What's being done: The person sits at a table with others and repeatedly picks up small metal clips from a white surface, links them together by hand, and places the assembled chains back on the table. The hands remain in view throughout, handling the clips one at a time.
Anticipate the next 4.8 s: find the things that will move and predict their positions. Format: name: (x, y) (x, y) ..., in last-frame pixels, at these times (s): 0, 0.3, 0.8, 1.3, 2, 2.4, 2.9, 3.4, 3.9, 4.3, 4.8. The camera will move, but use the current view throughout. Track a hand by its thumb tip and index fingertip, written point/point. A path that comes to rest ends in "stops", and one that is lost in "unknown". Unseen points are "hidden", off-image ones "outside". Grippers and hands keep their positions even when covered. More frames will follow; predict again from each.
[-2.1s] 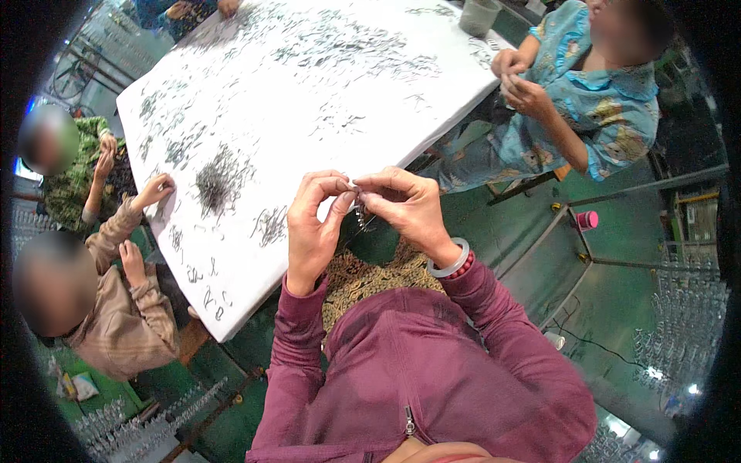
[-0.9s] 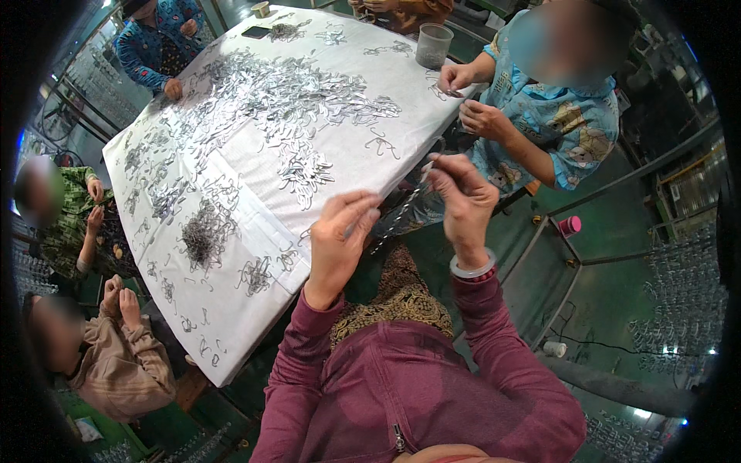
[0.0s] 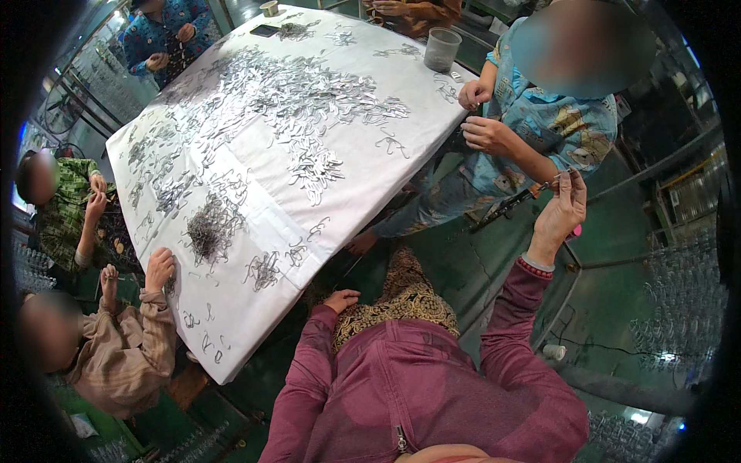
long chain of linked metal clips: (516, 200) (541, 187) (568, 203) hidden hidden hidden hidden hidden hidden hidden hidden
short chain of linked metal clips: hidden hidden hidden hidden hidden hidden (309, 235) (324, 240) (333, 232) (332, 239) (344, 252)
left hand: (358, 300)/(360, 294) (359, 303)/(360, 296) (358, 304)/(360, 297) (363, 301)/(361, 290) (214, 265)/(212, 266) (211, 255)/(210, 252) (309, 241)/(307, 236) (323, 248)/(323, 242) (329, 238)/(327, 233) (327, 246)/(328, 242) (338, 258)/(339, 252)
right hand: (565, 175)/(569, 169) (561, 178)/(569, 174) (563, 186)/(577, 185) (573, 180)/(577, 170) (469, 225)/(482, 208) (338, 176)/(336, 173) (339, 183)/(332, 178) (346, 212)/(342, 202) (341, 236)/(335, 228) (341, 190)/(335, 184) (339, 195)/(332, 192)

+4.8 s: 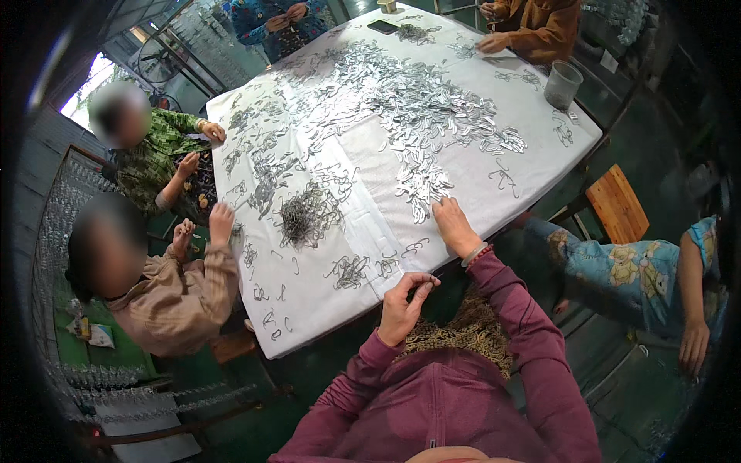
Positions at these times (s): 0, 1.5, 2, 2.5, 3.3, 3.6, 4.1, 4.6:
short chain of linked metal clips: (435, 280) (442, 277) (458, 276) (454, 288) (450, 286) (447, 285) (447, 290) (464, 258)
left hand: (428, 285)/(431, 279) (408, 286)/(395, 267) (281, 272)/(279, 270) (354, 267)/(354, 262) (445, 290)/(444, 283) (441, 289)/(441, 283) (443, 299)/(444, 291) (453, 280)/(448, 271)
right hand: (442, 216)/(436, 211) (449, 276)/(448, 265) (466, 275)/(463, 262) (461, 288)/(459, 278) (454, 292)/(453, 281) (472, 213)/(466, 204) (459, 196)/(453, 189) (478, 255)/(474, 239)

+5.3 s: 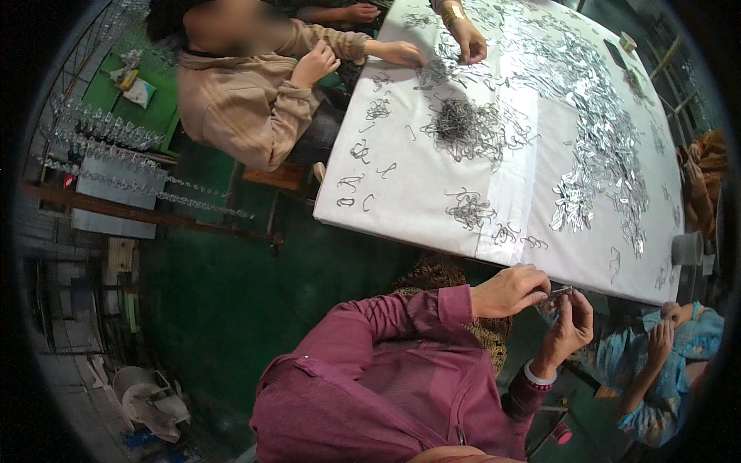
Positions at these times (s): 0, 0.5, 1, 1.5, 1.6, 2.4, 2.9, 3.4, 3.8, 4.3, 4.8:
short chain of linked metal clips: (560, 291) (562, 306) (568, 326) (573, 333) (570, 334) (567, 331) (572, 320) (557, 312) (561, 309) (554, 302) (547, 304)
flat metal clip: hidden (534, 187) (527, 183) (534, 190) (536, 191) (523, 213) stops
left hand: (541, 302)/(543, 290) (484, 194)/(484, 187) (522, 181)/(525, 175) (524, 192)/(523, 189) (528, 192)/(528, 192) (512, 162)/(509, 159) (502, 145)/(504, 142) (551, 316)/(556, 310) (553, 310)/(560, 304) (545, 303)/(552, 299) (538, 304)/(544, 295)
right hand: (567, 298)/(573, 292) (570, 313)/(578, 303) (573, 333)/(582, 326) (580, 341)/(587, 334) (578, 342)/(586, 335) (574, 339)/(582, 332) (576, 327)/(584, 319) (552, 313)/(559, 306) (554, 317)/(561, 310) (573, 228)/(577, 219) (568, 233)/(571, 224)

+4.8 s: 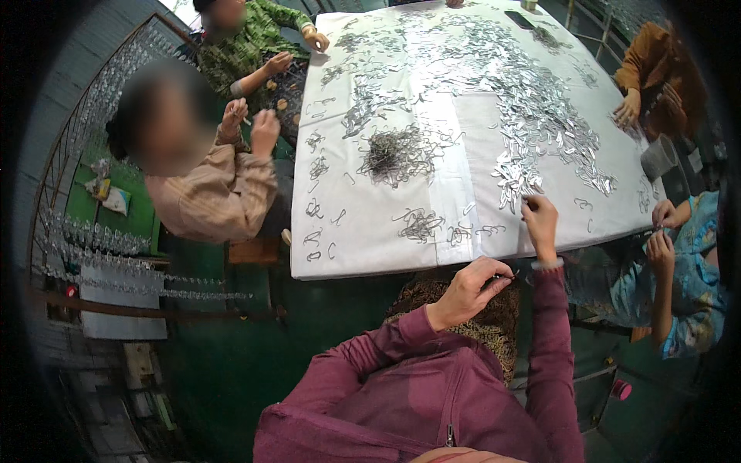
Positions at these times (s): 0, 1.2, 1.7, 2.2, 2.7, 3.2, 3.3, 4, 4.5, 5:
short chain of linked metal clips: (513, 279) (527, 268) (528, 282) (511, 292) (517, 279) (516, 275) (516, 274) (511, 271) (517, 272) (525, 265)
left hand: (505, 282)/(507, 273) (442, 164)/(430, 167) (421, 166)/(418, 163) (505, 261)/(508, 253) (510, 281)/(513, 275) (510, 282)/(511, 274) (510, 280)/(510, 272) (502, 272)/(507, 266) (511, 272)/(514, 267) (512, 271)/(514, 260)
right hand: (525, 207)/(525, 197) (538, 276)/(541, 267) (544, 285)/(547, 276) (527, 289)/(529, 280) (520, 285)/(521, 276) (521, 281)/(522, 273) (520, 280)/(522, 272) (513, 202)/(512, 195) (531, 247)/(533, 229) (536, 265)/(541, 253)

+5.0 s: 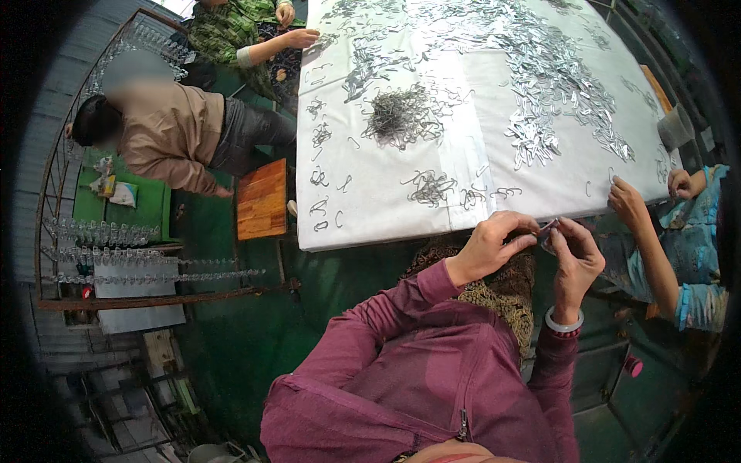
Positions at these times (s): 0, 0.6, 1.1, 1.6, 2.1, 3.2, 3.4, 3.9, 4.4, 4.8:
short chain of linked metal clips: (544, 231) (544, 247) (539, 259) (553, 263) (553, 250) (551, 248) (565, 257) (550, 259) (535, 262) (524, 263)
left hand: (530, 238)/(532, 225) (422, 128)/(422, 125) (422, 115)/(419, 112) (417, 170)/(416, 168) (444, 137)/(443, 135) (545, 249)/(550, 241) (548, 257)/(555, 253) (537, 273)/(545, 275) (515, 270)/(522, 269) (513, 256)/(517, 256)
right hand: (555, 232)/(561, 220) (563, 250)/(566, 239) (565, 260)/(568, 250) (571, 263)/(573, 254) (573, 253)/(577, 244) (552, 257)/(556, 248) (603, 289)/(614, 276) unknown

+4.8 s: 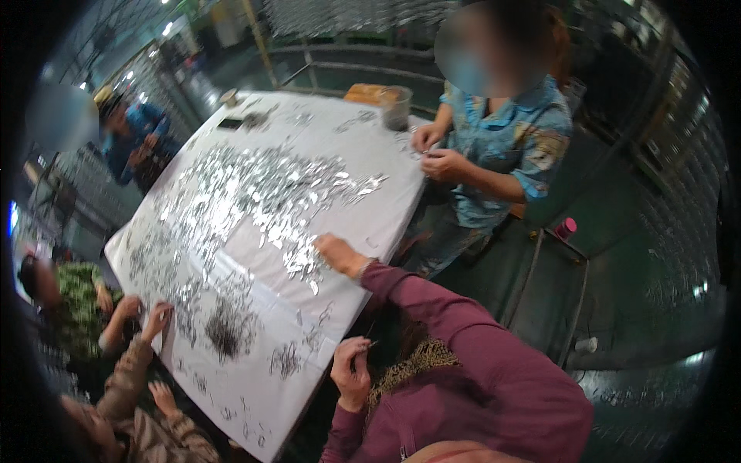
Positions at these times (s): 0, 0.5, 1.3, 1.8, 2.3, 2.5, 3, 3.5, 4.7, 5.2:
short chain of linked metal clips: (372, 345) (364, 319) (367, 327) (366, 330) (364, 326) (368, 323) (372, 332) (367, 331) (359, 332) (362, 342)
left hand: (361, 349)/(361, 348) (367, 334)/(362, 328) (346, 330)/(335, 323) (296, 322)/(293, 322) (249, 345)/(248, 344) (247, 339)/(245, 339) (256, 357)/(255, 355) (251, 340)/(247, 342) (356, 340)/(351, 337) (362, 349)/(356, 347)
right hand: (321, 253)/(316, 250) (368, 311)/(358, 300) (375, 320)/(370, 313) (375, 315)/(369, 309) (377, 310)/(371, 303) (381, 309)/(374, 302) (386, 313)/(380, 307) (384, 315)/(378, 309) (376, 306)/(367, 302) (339, 266)/(330, 253)

